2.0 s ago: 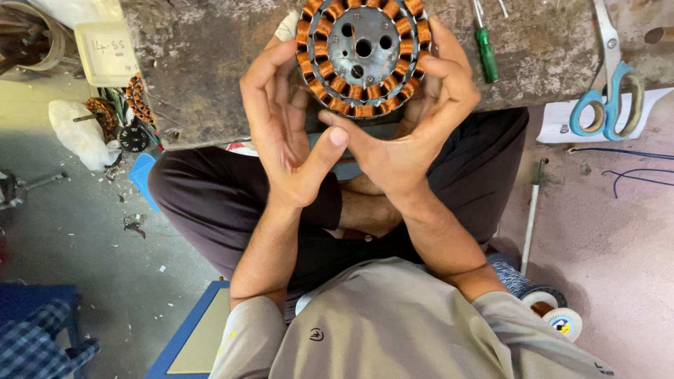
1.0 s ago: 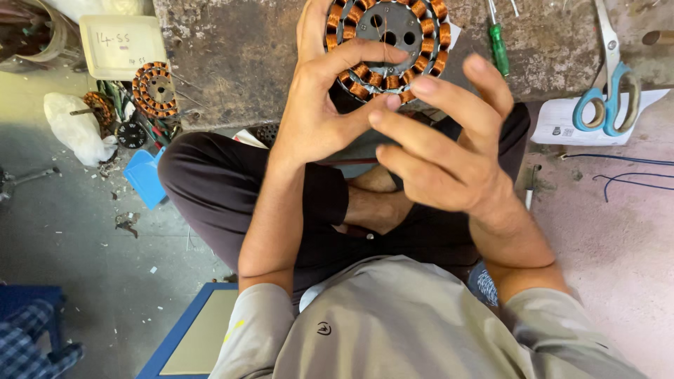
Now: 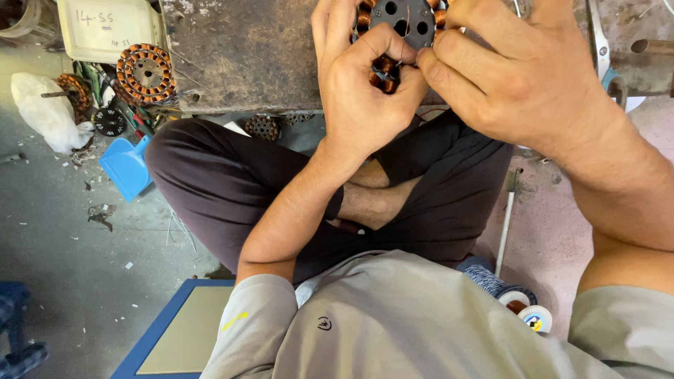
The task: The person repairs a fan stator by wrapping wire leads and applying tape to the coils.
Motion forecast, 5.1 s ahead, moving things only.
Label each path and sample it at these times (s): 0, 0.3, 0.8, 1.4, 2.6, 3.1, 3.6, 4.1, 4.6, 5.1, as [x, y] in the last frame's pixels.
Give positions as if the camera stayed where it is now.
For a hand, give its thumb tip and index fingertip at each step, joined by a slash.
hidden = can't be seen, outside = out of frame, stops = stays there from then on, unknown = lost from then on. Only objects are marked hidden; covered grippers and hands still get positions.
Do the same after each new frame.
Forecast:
left hand: [413, 63]/[407, 62] [413, 69]/[413, 57] [414, 66]/[415, 52] [415, 63]/[410, 51] [415, 64]/[412, 53] [420, 63]/[416, 53] [420, 63]/[419, 49] stops
right hand: [448, 58]/[446, 55] [447, 52]/[457, 55] [451, 57]/[451, 54] [456, 64]/[443, 57] [465, 60]/[470, 56] [455, 73]/[465, 66] [450, 65]/[457, 58] [445, 83]/[457, 70] [446, 59]/[460, 47] [447, 58]/[460, 49]

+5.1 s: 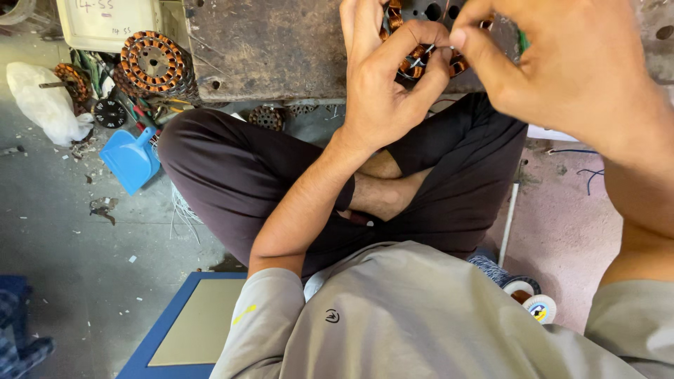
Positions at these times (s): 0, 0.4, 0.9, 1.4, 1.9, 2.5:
left hand: [443, 55]/[445, 39] [445, 52]/[442, 42] [472, 52]/[478, 37] [470, 55]/[475, 44] [477, 65]/[478, 54] [475, 63]/[476, 52]
right hand: [468, 48]/[481, 39] [481, 57]/[498, 46] [509, 67]/[523, 54] [514, 86]/[523, 76] [513, 69]/[524, 61] [500, 79]/[515, 73]

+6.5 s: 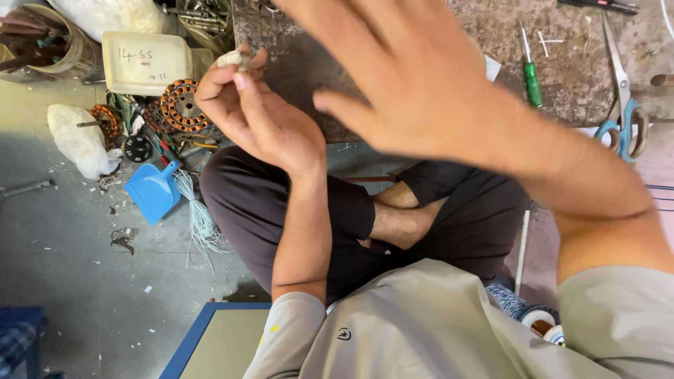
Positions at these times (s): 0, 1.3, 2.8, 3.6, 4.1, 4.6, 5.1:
copper-wound fan stator with bare leads: [187, 105] [193, 103] [133, 121] [349, 147] [534, 169] [523, 164] [497, 134]
left hand: [237, 76]/[229, 71] [232, 134]/[216, 80] [197, 120]/[112, 81] unknown
right hand: [341, 142]/[326, 69] [379, 195]/[374, 188] [376, 197]/[370, 192] [397, 264]/[393, 251] [394, 263]/[388, 244] [557, 219]/[587, 132] [466, 195]/[518, 46]

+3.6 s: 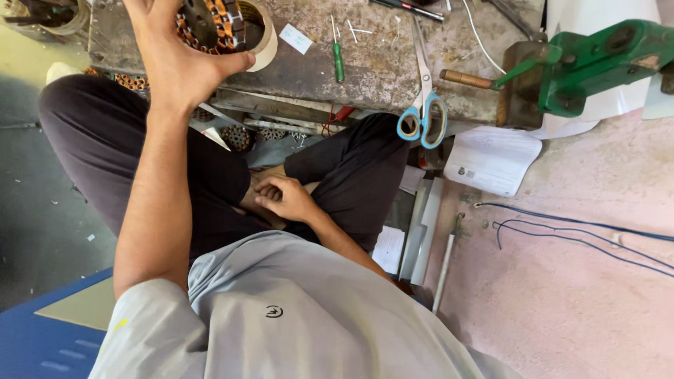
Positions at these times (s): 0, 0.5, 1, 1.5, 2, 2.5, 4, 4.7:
copper-wound fan stator with bare leads: [111, 8] [197, 4] outside outside outside outside outside outside
right hand: [253, 198]/[253, 187] [248, 194]/[248, 179] [259, 76]/outside [180, 43]/outside [189, 38]/outside [206, 52]/outside outside outside

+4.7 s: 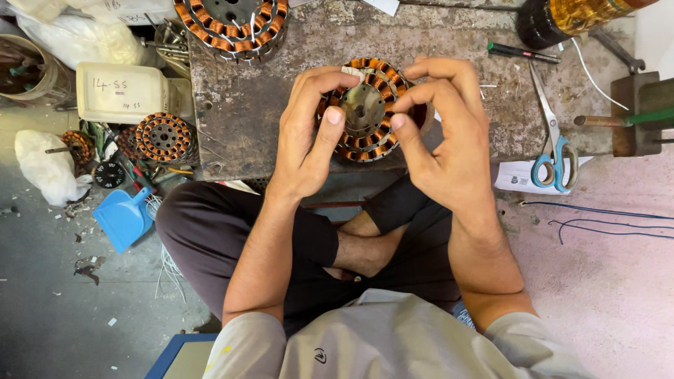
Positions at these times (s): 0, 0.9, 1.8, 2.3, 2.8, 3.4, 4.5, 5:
copper-wound fan stator with bare leads: [363, 109] [379, 157] [405, 172] [391, 146] [369, 98] [375, 108] [383, 111] [379, 112]
left hand: [340, 107]/[351, 82] [338, 141]/[347, 121] [377, 165]/[380, 156] [340, 112]/[356, 114] [377, 127]/[359, 108] [358, 106]/[341, 107] [397, 97]/[386, 98] [399, 113]/[392, 107]
right hand: [396, 118]/[404, 107] [528, 170]/[542, 163] [444, 250]/[456, 242] [407, 176]/[438, 135] [448, 105]/[461, 87] [423, 125]/[449, 85] [431, 67]/[448, 59] [431, 109]/[426, 100]

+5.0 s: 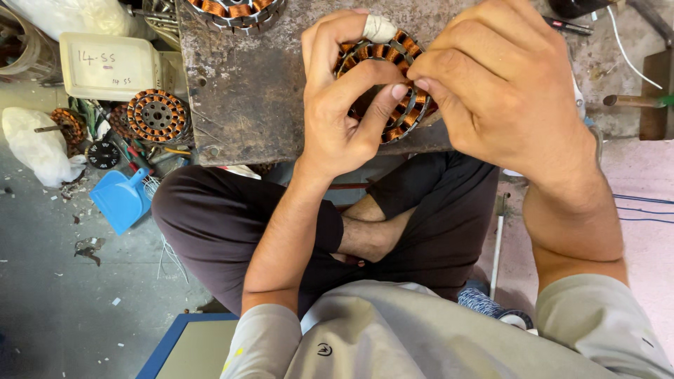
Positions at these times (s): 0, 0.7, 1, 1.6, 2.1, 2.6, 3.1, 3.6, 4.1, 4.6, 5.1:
copper-wound fan stator with bare leads: [382, 86] [381, 86] [380, 85] [386, 84] [381, 91] [354, 87] [330, 91] [330, 94] [342, 91] [349, 83] [359, 93]
left hand: [402, 88]/[395, 82] [404, 83]/[393, 73] [398, 75]/[389, 66] [398, 74]/[390, 72] [400, 84]/[392, 81] [348, 90]/[339, 72] [319, 104]/[299, 92] [323, 109]/[303, 93] [289, 148]/[344, 66] [332, 108]/[349, 58] [338, 115]/[330, 106]
right hand: [434, 84]/[429, 76] [452, 63]/[446, 65] [422, 72]/[427, 70] [469, 33]/[475, 27] [433, 89]/[428, 67] [389, 95]/[387, 63] [360, 96]/[353, 68] [362, 86]/[363, 78] [457, 73]/[454, 67] [373, 150]/[387, 124] [364, 144]/[392, 104]

